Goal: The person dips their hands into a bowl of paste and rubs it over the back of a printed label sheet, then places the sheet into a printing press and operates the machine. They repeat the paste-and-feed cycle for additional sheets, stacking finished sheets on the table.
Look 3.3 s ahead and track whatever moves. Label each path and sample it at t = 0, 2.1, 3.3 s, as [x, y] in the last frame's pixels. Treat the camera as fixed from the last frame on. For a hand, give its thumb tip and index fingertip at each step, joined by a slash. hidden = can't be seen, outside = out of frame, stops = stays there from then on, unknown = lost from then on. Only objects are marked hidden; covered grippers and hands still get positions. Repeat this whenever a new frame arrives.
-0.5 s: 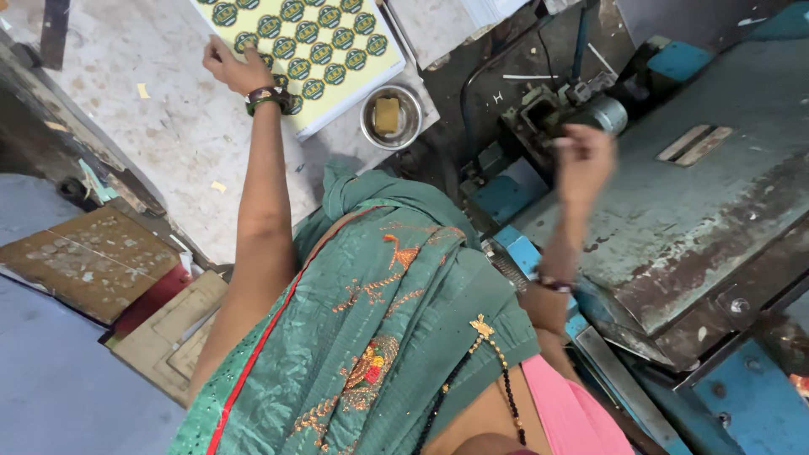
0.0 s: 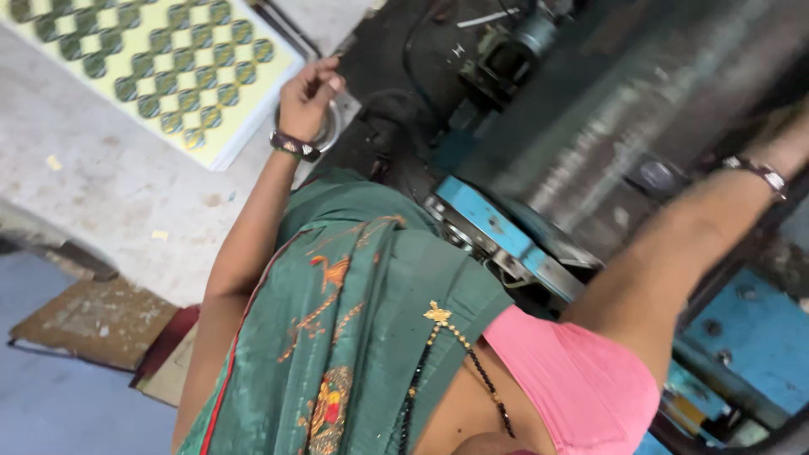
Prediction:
left hand: [332, 82]/[332, 65] [323, 83]/[327, 63] [157, 78]/[106, 73]

